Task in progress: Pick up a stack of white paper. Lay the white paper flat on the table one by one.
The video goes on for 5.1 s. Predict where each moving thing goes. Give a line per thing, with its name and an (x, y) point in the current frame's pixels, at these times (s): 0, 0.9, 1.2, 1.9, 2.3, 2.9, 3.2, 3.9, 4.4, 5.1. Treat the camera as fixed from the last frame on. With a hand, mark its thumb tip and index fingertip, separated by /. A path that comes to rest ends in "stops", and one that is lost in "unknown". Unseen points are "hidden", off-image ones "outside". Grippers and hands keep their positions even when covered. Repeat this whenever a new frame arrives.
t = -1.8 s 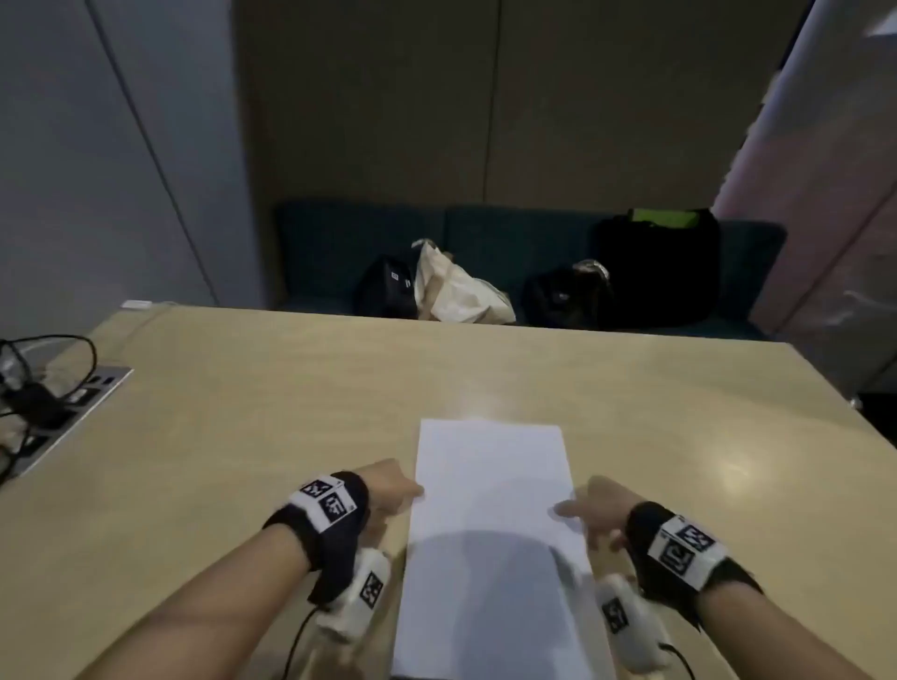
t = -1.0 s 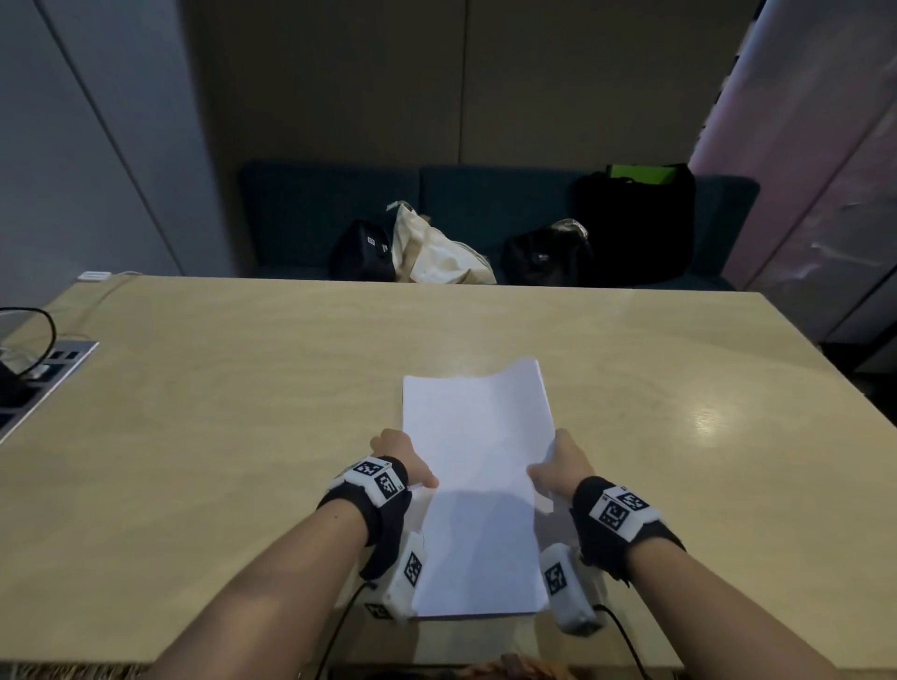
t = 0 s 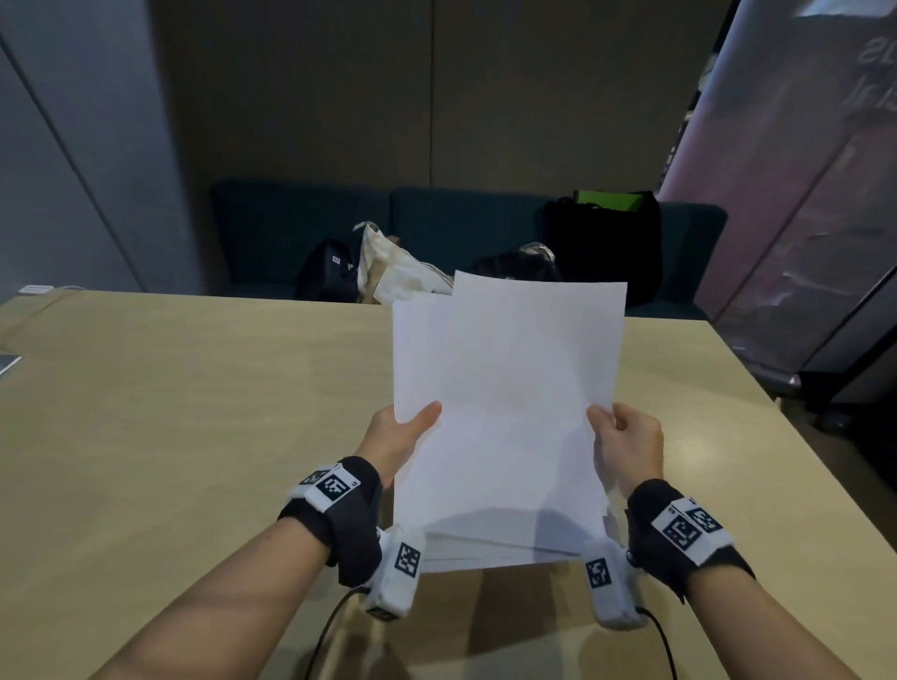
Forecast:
stack of white paper: (469, 435) (522, 406) (528, 408) (542, 411) (538, 412) (541, 408) (538, 409) (538, 406) (518, 401) (394, 393)
white paper sheet: (530, 409) (675, 435) (689, 407) (680, 388) (682, 389) (687, 389) stops
left hand: (438, 404)/(435, 405) (492, 375)/(476, 374) (495, 379)/(482, 378) (509, 381)/(496, 378) (506, 380)/(492, 378) (508, 379)/(498, 377) (505, 378)/(492, 377) (504, 376)/(492, 373) (475, 371)/(461, 374) (379, 350)/(375, 353)
right hand: (593, 407)/(589, 422) (648, 428)/(639, 419) (651, 435)/(656, 413) (671, 431)/(664, 403) (672, 433)/(665, 405) (675, 425)/(674, 398) (660, 435)/(660, 405) (650, 389)/(643, 387) (597, 378)/(607, 361) (606, 379)/(594, 373)

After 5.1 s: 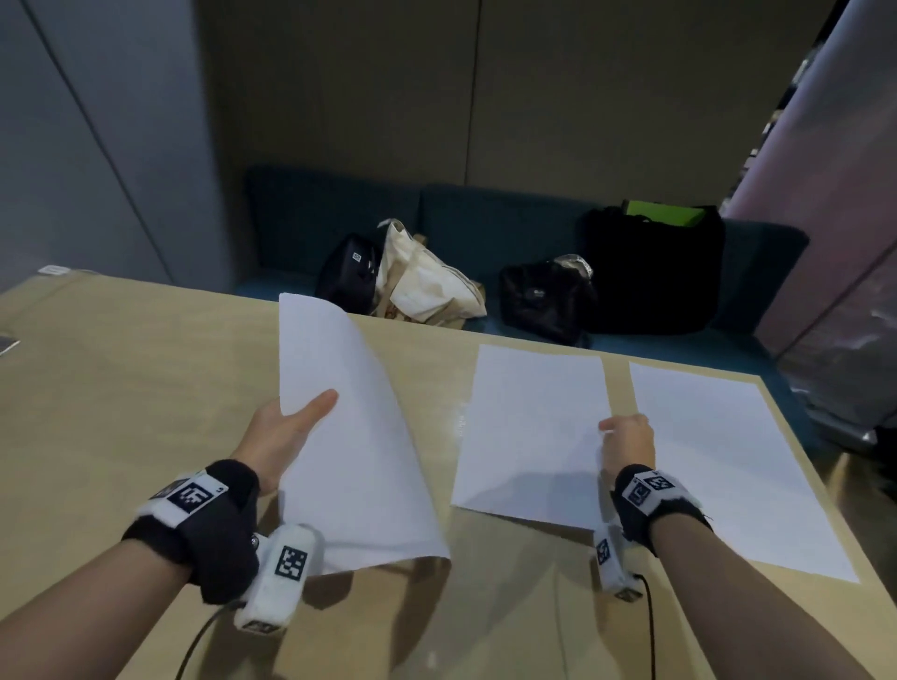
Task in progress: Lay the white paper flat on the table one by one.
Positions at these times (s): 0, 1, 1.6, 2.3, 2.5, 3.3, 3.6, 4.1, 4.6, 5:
stack of white paper: (350, 442) (378, 457) (391, 463) (389, 452) (388, 444) (279, 416) (218, 408) (160, 402) (184, 405) (193, 415)
white paper sheet: (535, 435) (549, 427) (560, 428) stops
white paper sheet: hidden hidden hidden hidden hidden (338, 388) (361, 362) (390, 402) (385, 399) (413, 402)
left hand: (337, 393)/(338, 391) (362, 407)/(365, 404) (372, 412)/(375, 410) (368, 401)/(377, 401) (354, 389)/(366, 386) (216, 377)/(233, 373) (190, 359)/(212, 359) (127, 351)/(155, 351) (151, 357)/(173, 356) (160, 365)/(181, 363)
right hand: (616, 441)/(605, 430) (551, 494)/(570, 458) (564, 495)/(580, 456) (535, 447)/(533, 447) (458, 433)/(456, 461) (406, 383)/(397, 386) (414, 368)/(416, 368) (448, 400)/(454, 393) (337, 445)/(355, 419) (358, 450)/(380, 417)

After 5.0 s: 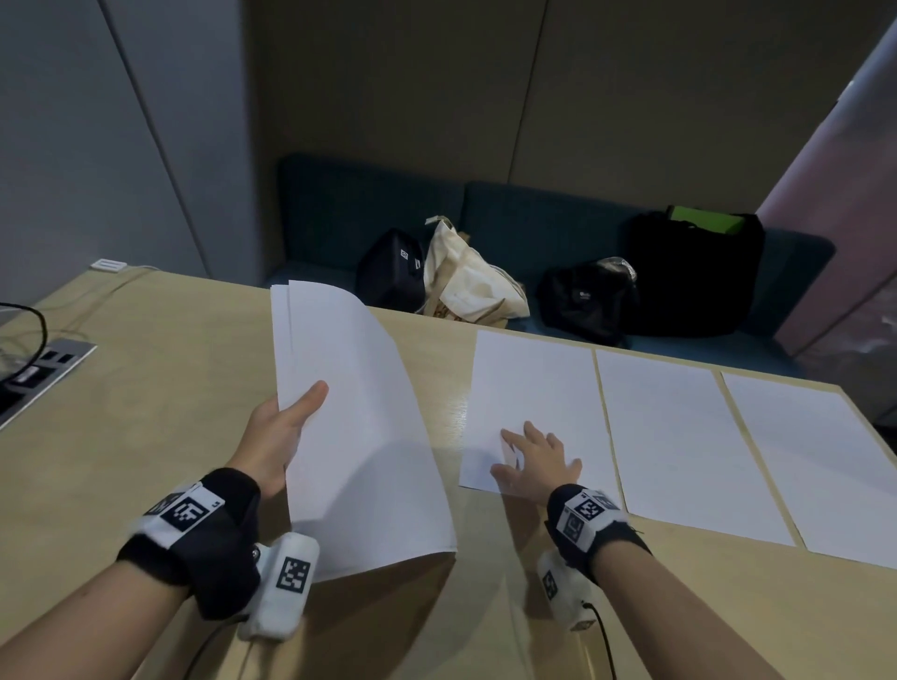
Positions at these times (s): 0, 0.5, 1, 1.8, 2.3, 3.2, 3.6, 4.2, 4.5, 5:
stack of white paper: (357, 435) (362, 436) (358, 426) (164, 416) (179, 423) (201, 423) (206, 415) (202, 384) (105, 414) outside
white paper sheet: hidden hidden hidden (384, 388) (381, 389) (391, 384) (404, 370) stops
white paper sheet: hidden hidden hidden hidden hidden hidden hidden hidden (215, 342) (222, 320)
left hand: (326, 383)/(335, 379) (330, 384)/(341, 380) (327, 370)/(339, 369) (121, 356)/(152, 360) (130, 362)/(160, 364) (147, 367)/(172, 364) (161, 365)/(183, 359) (95, 369)/(124, 369) (28, 374)/(60, 366) outside
right hand: (494, 465)/(502, 429) (488, 463)/(497, 427) (419, 409)/(422, 428) (442, 391)/(425, 381) (385, 405)/(390, 384) (364, 440)/(367, 407) (321, 388)/(329, 417) (311, 369)/(314, 365) (301, 346)/(315, 363) (273, 331)/(285, 332)

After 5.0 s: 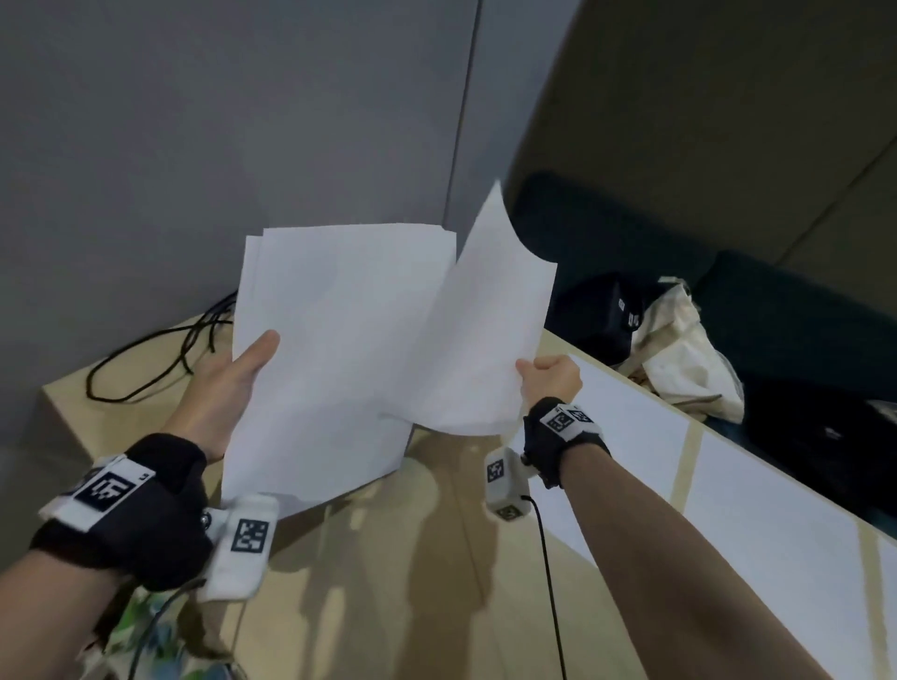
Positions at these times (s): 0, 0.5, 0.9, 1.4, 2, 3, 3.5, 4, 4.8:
stack of white paper: (336, 358) (345, 355) (354, 347) (356, 347) (355, 357) (383, 367) (383, 365) (406, 363) (483, 449)
white paper sheet: (617, 442) (617, 442) (617, 442) (617, 442) (617, 442) (596, 438) (598, 438) (563, 384) (563, 384)
white paper sheet: (479, 329) (488, 350) (485, 355) (488, 360) (490, 356) (454, 367) stops
left hand: (277, 333)/(294, 334) (278, 325)/(296, 331) (293, 319)/(310, 321) (297, 320)/(314, 318) (291, 327)/(305, 330) (325, 334)/(339, 330) (325, 331)/(340, 328) (339, 342)/(357, 336) (388, 390)/(385, 393)
right hand: (523, 360)/(530, 363) (483, 399)/(498, 400) (450, 408)/(465, 390) (445, 416)/(463, 395) (450, 406)/(469, 390) (552, 455)/(558, 445) (551, 451)/(558, 441) (530, 401)/(527, 405) (556, 437)/(562, 428)

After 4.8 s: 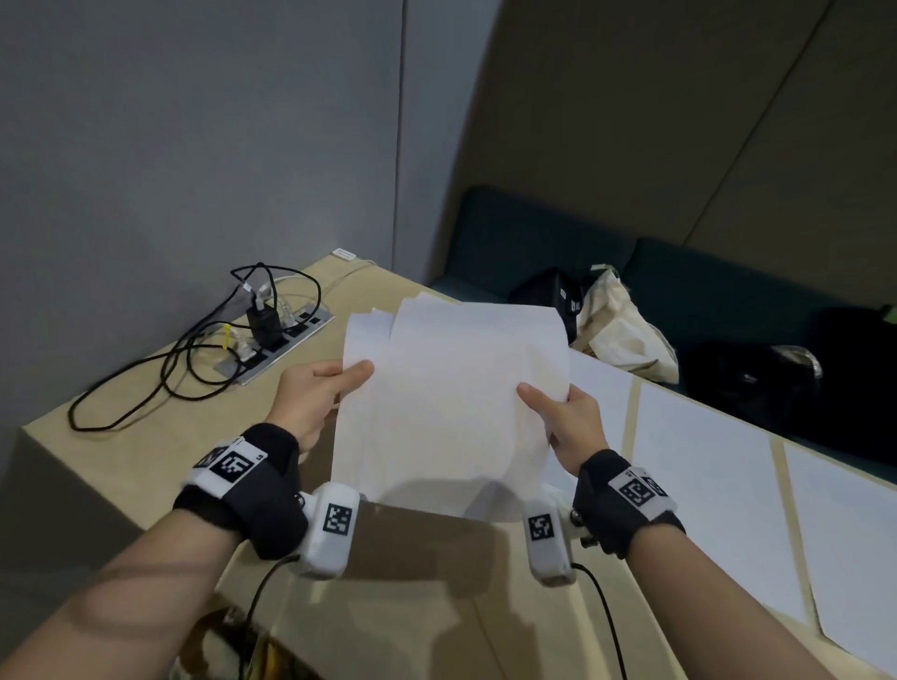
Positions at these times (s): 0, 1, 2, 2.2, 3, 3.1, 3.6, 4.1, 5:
stack of white paper: (460, 407) (554, 434) (555, 465) (554, 467) (557, 488) (577, 507) (648, 585) (683, 622) (752, 641)
white paper sheet: (364, 400) (312, 522) (309, 506) (310, 508) (293, 484) stops
left hand: (373, 367)/(370, 373) (278, 471)/(251, 456) (338, 541)/(336, 452) (340, 543)/(340, 454) (469, 425)/(479, 472) (504, 454)/(501, 482) (554, 522)/(526, 472) (545, 542)/(538, 538) (537, 676)/(518, 558)
right hand: (518, 388)/(522, 382) (599, 450)/(593, 409) (606, 467)/(600, 425) (603, 470)/(596, 427) (626, 497)/(600, 441) (654, 522)/(624, 461) (719, 572)/(709, 558) (826, 658)/(754, 577) (825, 629)/(811, 593)

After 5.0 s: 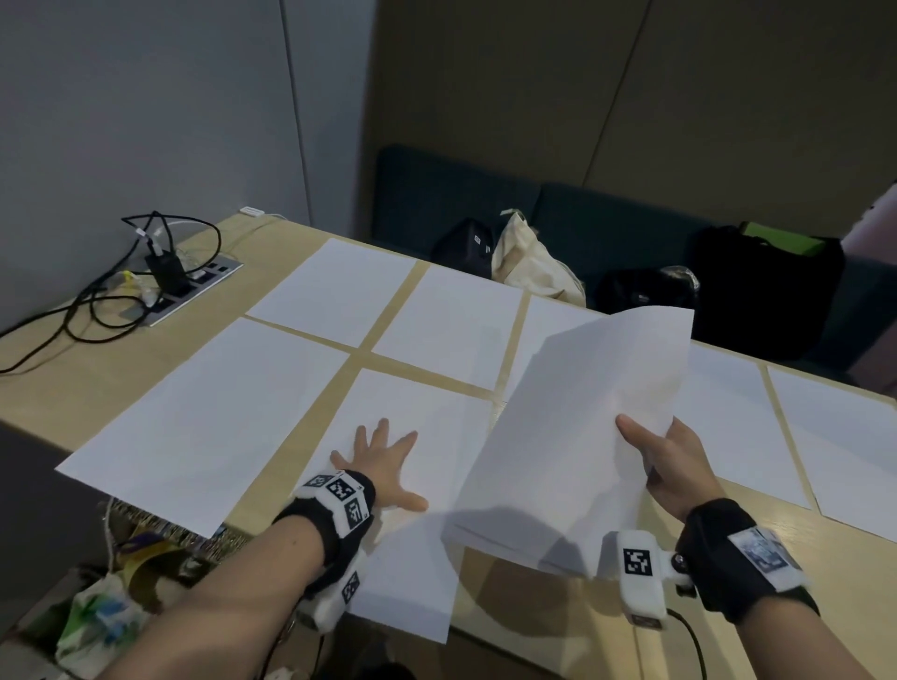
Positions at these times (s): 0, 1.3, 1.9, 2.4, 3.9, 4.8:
stack of white paper: (575, 442) (585, 421) (651, 434) (708, 483) (810, 568) hidden
white paper sheet: hidden hidden (538, 376) (568, 456) (558, 547) (543, 523)
left hand: (424, 507)/(413, 431) (489, 380)/(476, 386) (552, 407)/(536, 417) (560, 409)/(537, 430) (599, 597)/(593, 506) (709, 557)/(669, 513)
right hand: (617, 417)/(614, 399) (621, 395)/(605, 373) (700, 434)/(711, 441) (761, 479)/(765, 473) (889, 566)/(884, 548) outside

